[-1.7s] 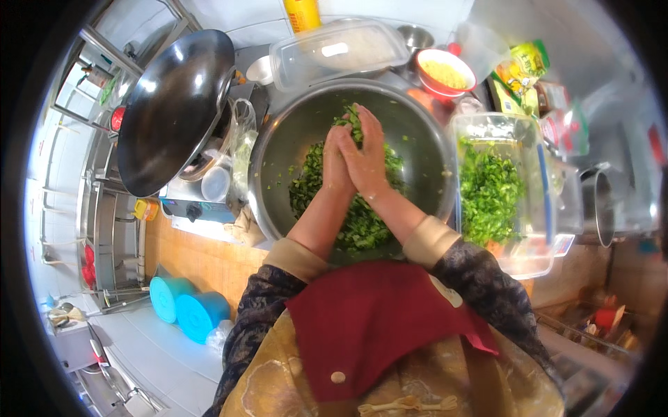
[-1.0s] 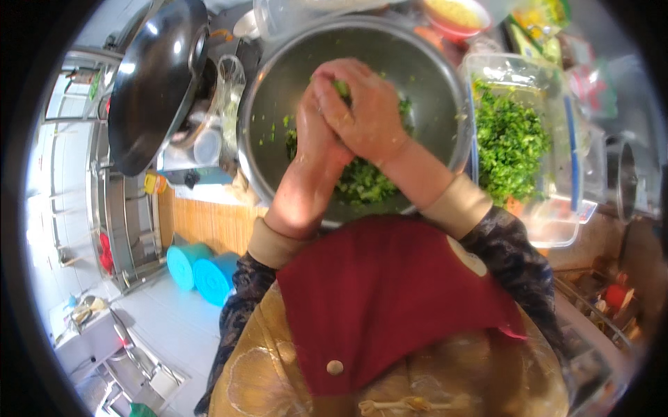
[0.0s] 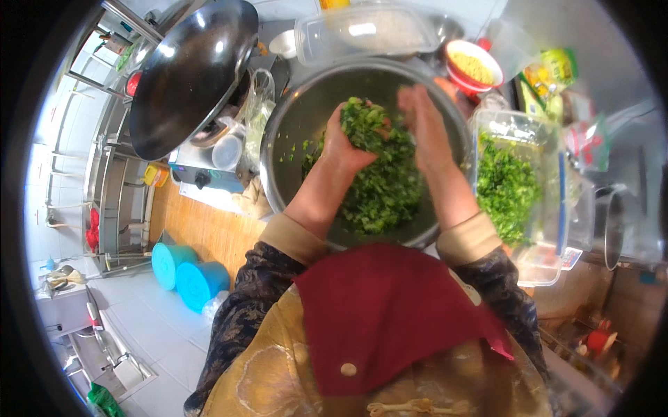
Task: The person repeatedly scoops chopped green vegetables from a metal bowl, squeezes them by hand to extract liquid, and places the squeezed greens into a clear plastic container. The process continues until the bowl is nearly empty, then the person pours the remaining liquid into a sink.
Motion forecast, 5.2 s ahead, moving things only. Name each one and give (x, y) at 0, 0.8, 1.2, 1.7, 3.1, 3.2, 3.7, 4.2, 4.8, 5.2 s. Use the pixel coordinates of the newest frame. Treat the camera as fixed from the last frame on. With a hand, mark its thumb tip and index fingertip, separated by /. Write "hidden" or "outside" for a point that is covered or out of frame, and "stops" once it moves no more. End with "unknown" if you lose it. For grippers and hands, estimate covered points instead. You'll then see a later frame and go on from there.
handful of chopped greens: hidden hidden hidden hidden hidden hidden hidden (373, 137) (370, 109) (383, 112)
left hand: (351, 99)/(365, 100) (349, 99)/(370, 94) (367, 107)/(385, 106) (361, 115)/(375, 113) (517, 158)/(518, 153) (505, 144)/(506, 138) (336, 148)/(343, 120) (373, 123)/(382, 124) (350, 89)/(369, 82) (372, 94)/(388, 91)
right hand: (421, 85)/(396, 91) (342, 125)/(339, 99) (361, 117)/(361, 112) (363, 113)/(359, 112) (530, 182)/(538, 160) (536, 166)/(547, 145) (404, 177)/(408, 132) (378, 150)/(384, 126) (405, 108)/(369, 110) (382, 93)/(397, 69)

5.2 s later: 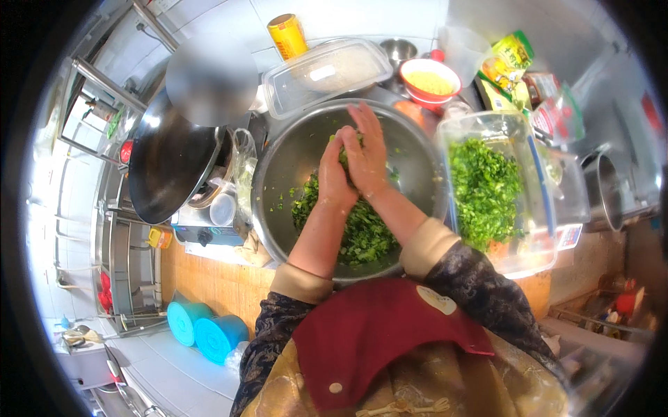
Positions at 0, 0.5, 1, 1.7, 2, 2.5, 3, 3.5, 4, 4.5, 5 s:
handful of chopped greens: (349, 149) (341, 167) (355, 162) (375, 158) (367, 163) (344, 176) (313, 191) (315, 185) (330, 174) (499, 205) hidden
left hand: (336, 135)/(350, 128) (338, 164)/(346, 154) (344, 141)/(362, 138) (386, 162)/(377, 142) (330, 124)/(344, 121) (322, 142)/(358, 141) (291, 166)/(314, 154) (285, 167)/(308, 162) (316, 150)/(342, 152) (503, 195)/(493, 185) (452, 184)/(457, 169)
right hand: (343, 133)/(352, 107) (325, 157)/(326, 154) (348, 142)/(337, 150) (388, 135)/(362, 134) (373, 138)/(358, 138) (326, 165)/(331, 166) (301, 194)/(305, 184) (304, 186)/(313, 177) (317, 163)/(321, 167) (509, 193)/(517, 177) (504, 194)/(508, 181)

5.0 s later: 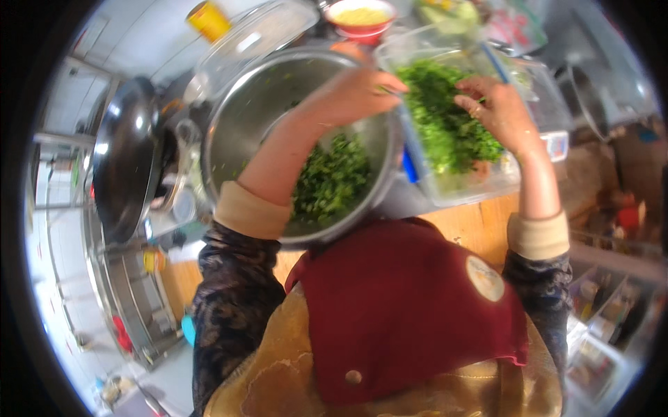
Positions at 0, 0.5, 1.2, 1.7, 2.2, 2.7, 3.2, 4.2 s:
handful of chopped greens: hidden hidden (311, 186) (309, 174) (270, 141) (278, 117) (263, 101) (292, 113)
left hand: (397, 104)/(401, 88) (288, 220)/(287, 186) (290, 215)/(286, 178) (308, 197)/(308, 172) (255, 132)/(267, 119) (260, 107)/(273, 89) (250, 88)/(268, 77) (276, 89)/(296, 81)
right hand: (461, 100)/(462, 87) (357, 198)/(341, 162) (343, 193)/(320, 159) (321, 186)/(309, 158) (273, 139)/(255, 113) (281, 76)/(284, 78) (237, 115)/(237, 82) (267, 99)/(271, 88)

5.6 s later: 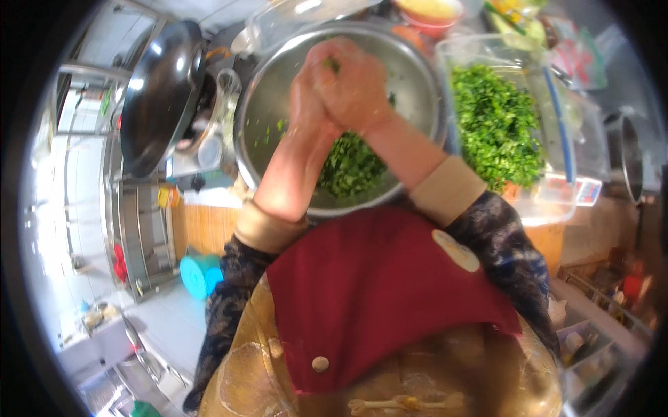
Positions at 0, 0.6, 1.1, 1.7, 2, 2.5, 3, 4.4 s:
handful of chopped greens: (333, 75) (345, 82) (492, 80) hidden hidden hidden hidden hidden
left hand: (315, 50)/(335, 42) (325, 59)/(342, 55) (489, 65)/(492, 66) (483, 124)/(493, 108) (507, 115)/(516, 111) (487, 131)/(483, 130) (283, 147)/(282, 140) (305, 100)/(319, 94)
right hand: (312, 61)/(315, 58) (323, 72)/(323, 71) (479, 90)/(492, 63) (508, 159)/(505, 138) (544, 149)/(540, 141) (527, 123)/(529, 115) (375, 76)/(383, 81) (347, 118)/(341, 97)

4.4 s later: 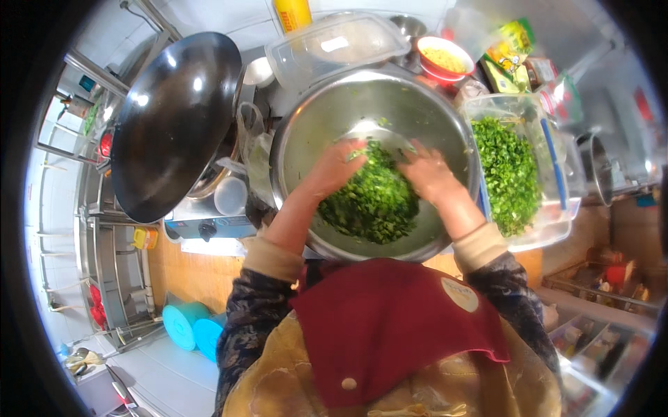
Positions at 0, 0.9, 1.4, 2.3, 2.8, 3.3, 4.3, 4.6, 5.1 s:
left hand: (362, 148)/(368, 141) (349, 211)/(351, 192) (296, 219)/(293, 215) (289, 225)/(287, 220) (296, 225)/(292, 221) (306, 222)/(299, 221) stops
right hand: (396, 168)/(388, 146) (420, 192)/(416, 173) (413, 196)/(407, 179) (413, 196)/(412, 184) (386, 133)/(379, 120) (340, 146)/(340, 142) (399, 182)/(382, 173) (355, 166)/(356, 159) (367, 164)/(360, 159)

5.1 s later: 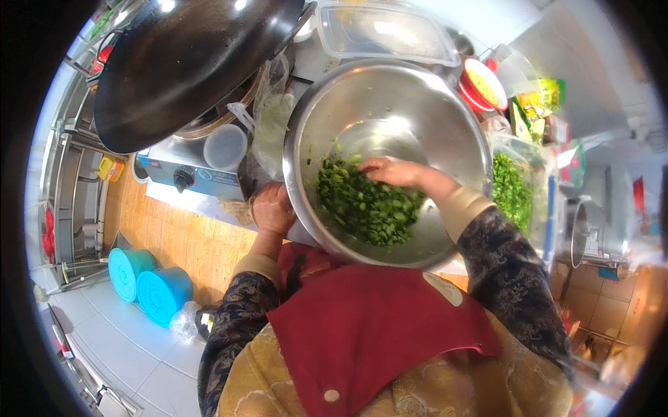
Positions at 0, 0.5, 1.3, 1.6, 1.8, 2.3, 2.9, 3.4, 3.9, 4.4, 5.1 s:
large stainless steel bowl: (387, 165) (389, 166) (389, 165) (393, 168) (394, 168) (398, 170) (400, 175) (400, 174) (395, 167) stops
crumpled beige cloth: (241, 211) (242, 211) (238, 206) (240, 205) (270, 214) hidden hidden hidden hidden hidden hidden
handful of chopped greens: hidden hidden hidden hidden hidden hidden hidden hidden (362, 188) (366, 183) (375, 171)
left hand: (294, 197)/(287, 192) (294, 195)/(288, 191) (295, 195)/(285, 179) (286, 207)/(286, 185) (266, 194)/(264, 179) (346, 182)/(350, 172) (343, 186)/(341, 175) (343, 187)/(339, 177) (326, 207)/(348, 165) (352, 201)/(361, 174) (375, 137)/(396, 148)
right hand: (376, 160)/(370, 153) (325, 162)/(324, 159) (417, 206)/(407, 184) (424, 208)/(421, 190) (426, 216)/(429, 208) (426, 217)/(429, 206) (432, 213)/(431, 209) (432, 212)/(431, 208) (375, 217)/(380, 172) (373, 202)/(374, 171) (418, 198)/(421, 182)

